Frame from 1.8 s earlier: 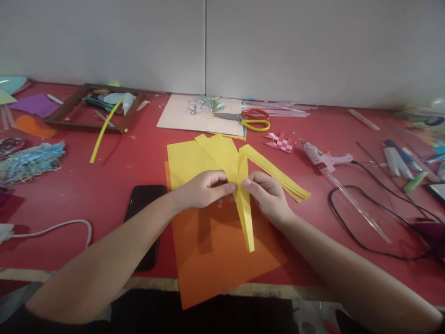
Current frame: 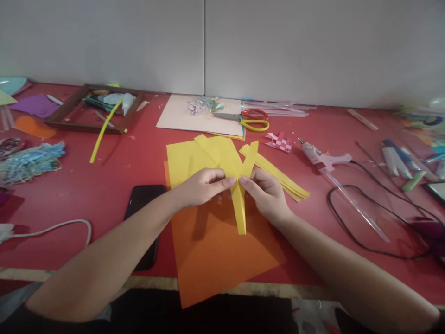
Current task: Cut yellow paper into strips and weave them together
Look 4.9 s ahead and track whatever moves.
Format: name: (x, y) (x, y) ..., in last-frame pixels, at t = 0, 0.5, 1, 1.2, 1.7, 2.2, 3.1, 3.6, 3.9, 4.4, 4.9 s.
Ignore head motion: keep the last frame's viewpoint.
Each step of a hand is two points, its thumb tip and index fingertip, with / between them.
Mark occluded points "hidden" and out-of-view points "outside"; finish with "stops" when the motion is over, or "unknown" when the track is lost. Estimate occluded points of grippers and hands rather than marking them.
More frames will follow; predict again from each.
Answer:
yellow paper strip torn lengthwise: (237, 182) (236, 180) (236, 177) (236, 176) (236, 173) (237, 173) (236, 172) (236, 170) stops
left hand: (239, 179)/(230, 190) (236, 182)/(226, 192) (234, 176)/(221, 188) (240, 185)/(230, 195) (237, 184)/(234, 189) (242, 191)/(239, 201) (238, 182)/(235, 192) (238, 188)/(229, 196) (237, 184)/(230, 194) (241, 187)/(236, 195) (238, 185)/(230, 196)

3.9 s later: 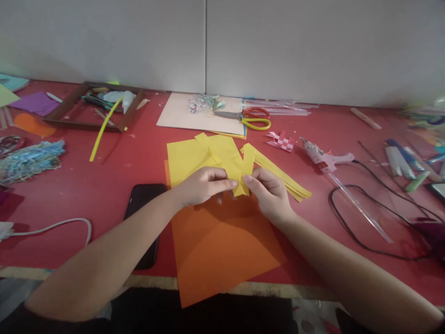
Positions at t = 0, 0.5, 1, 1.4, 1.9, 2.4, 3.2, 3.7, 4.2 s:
yellow paper strip torn lengthwise: (238, 169) (237, 167) (238, 166) (238, 166) (238, 167) (234, 168) (265, 163) (277, 165) (275, 169)
left hand: (238, 183)/(231, 193) (242, 186)/(236, 195) (239, 184)/(231, 195) (240, 184)/(232, 195) (240, 185)/(231, 196) (242, 185)/(234, 197) (244, 186)/(234, 195) (236, 168)/(234, 184) (234, 167)/(231, 180)
right hand: (245, 175)/(251, 191) (243, 177)/(249, 193) (243, 176)/(249, 191) (244, 176)/(250, 190) (247, 174)/(250, 189) (234, 187)/(247, 189) (264, 166)/(260, 160) (281, 166)/(278, 170) unknown

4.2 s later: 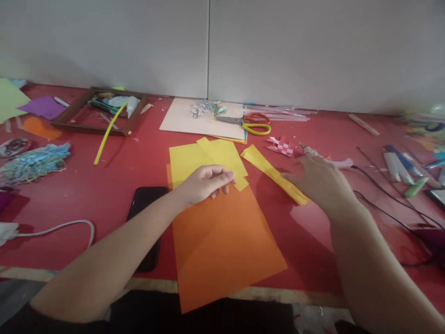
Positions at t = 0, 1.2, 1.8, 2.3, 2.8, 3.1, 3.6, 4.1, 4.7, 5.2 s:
wide yellow paper strip: (220, 161) (218, 174) (216, 177) (218, 168) (215, 152) (232, 153) (236, 157) (249, 167) (238, 179) (243, 174)
left hand: (235, 172)/(232, 184) (221, 164)/(220, 172) (221, 163)/(220, 171) (215, 162)/(214, 158) (209, 154)/(203, 141) (195, 135)/(202, 151) (213, 149)/(205, 155) (223, 168)/(220, 169) (230, 179)/(232, 179) (230, 174)/(230, 169)

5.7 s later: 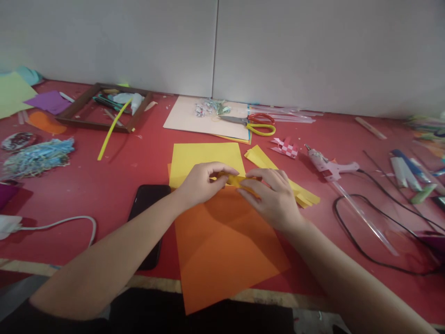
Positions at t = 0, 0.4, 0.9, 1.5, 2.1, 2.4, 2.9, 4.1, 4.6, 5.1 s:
wide yellow paper strip: (243, 181) (244, 180) (267, 175) (267, 156) (298, 183) (309, 191) (306, 195) (303, 182) (296, 182) (295, 177)
left hand: (229, 178)/(238, 173) (224, 175)/(235, 172) (241, 190)/(242, 182) (235, 169)/(229, 169) (244, 182)/(238, 168) (243, 180)/(238, 169) (246, 185)/(240, 176) (242, 181)/(232, 178) (240, 184)/(234, 172) (242, 184)/(238, 174)
right hand: (240, 186)/(242, 186) (244, 185)/(242, 182) (244, 184)/(239, 186) (241, 189)/(240, 193) (248, 178)/(248, 186) (246, 180)/(245, 183) (247, 177)/(243, 183) (247, 179)/(247, 188) stops

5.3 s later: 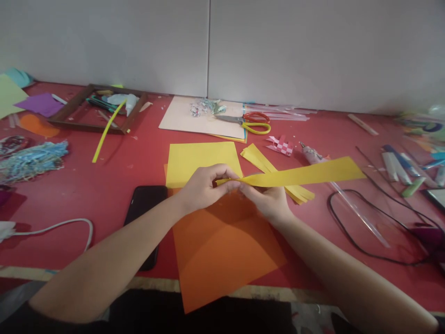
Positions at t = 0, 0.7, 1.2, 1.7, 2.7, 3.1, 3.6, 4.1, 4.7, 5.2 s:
wide yellow paper strip: (285, 177) (272, 168) (267, 165) (263, 164) (257, 168) (256, 172) (250, 175) (247, 176) (244, 179) (238, 184)
left hand: (242, 184)/(237, 185) (239, 182)/(233, 190) (240, 185)/(228, 191) (240, 191)/(231, 182) (238, 204)/(253, 187) (241, 200)/(251, 190) (235, 192)/(244, 188) (233, 195)/(246, 186) (232, 199)/(250, 185) (239, 191)/(244, 190)
right hand: (238, 183)/(240, 191) (239, 180)/(240, 188) (245, 174)/(250, 184) (245, 173)/(250, 183) (251, 168)/(257, 181) (257, 166)/(259, 177) (252, 168)/(255, 179) (252, 167)/(254, 178) (253, 166)/(256, 177) (249, 171)/(254, 183)

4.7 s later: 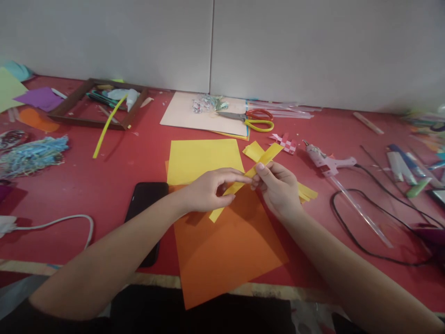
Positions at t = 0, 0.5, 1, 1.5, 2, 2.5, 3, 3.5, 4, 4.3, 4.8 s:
wide yellow paper strip: (248, 177) (241, 182) (233, 189) (227, 196) (229, 200) (231, 199) (219, 203) (221, 203) (221, 201) (222, 205) (225, 206)
left hand: (234, 197)/(253, 183) (242, 188)/(247, 188) (236, 192)/(251, 184) (237, 190)/(250, 169) (238, 197)/(248, 152) (238, 204)/(241, 154) (245, 189)/(234, 193) (243, 193)/(234, 190) (241, 191)/(239, 176) (242, 192)/(248, 184) (243, 193)/(249, 168)
right hand: (257, 163)/(259, 174) (253, 169)/(257, 181) (257, 163)/(261, 176) (253, 166)/(253, 172) (242, 177)/(248, 181) (256, 166)/(264, 173) (249, 171)/(253, 175) (249, 169)/(256, 182) (249, 168)/(254, 180) (249, 167)/(254, 180) (242, 177)/(244, 182)

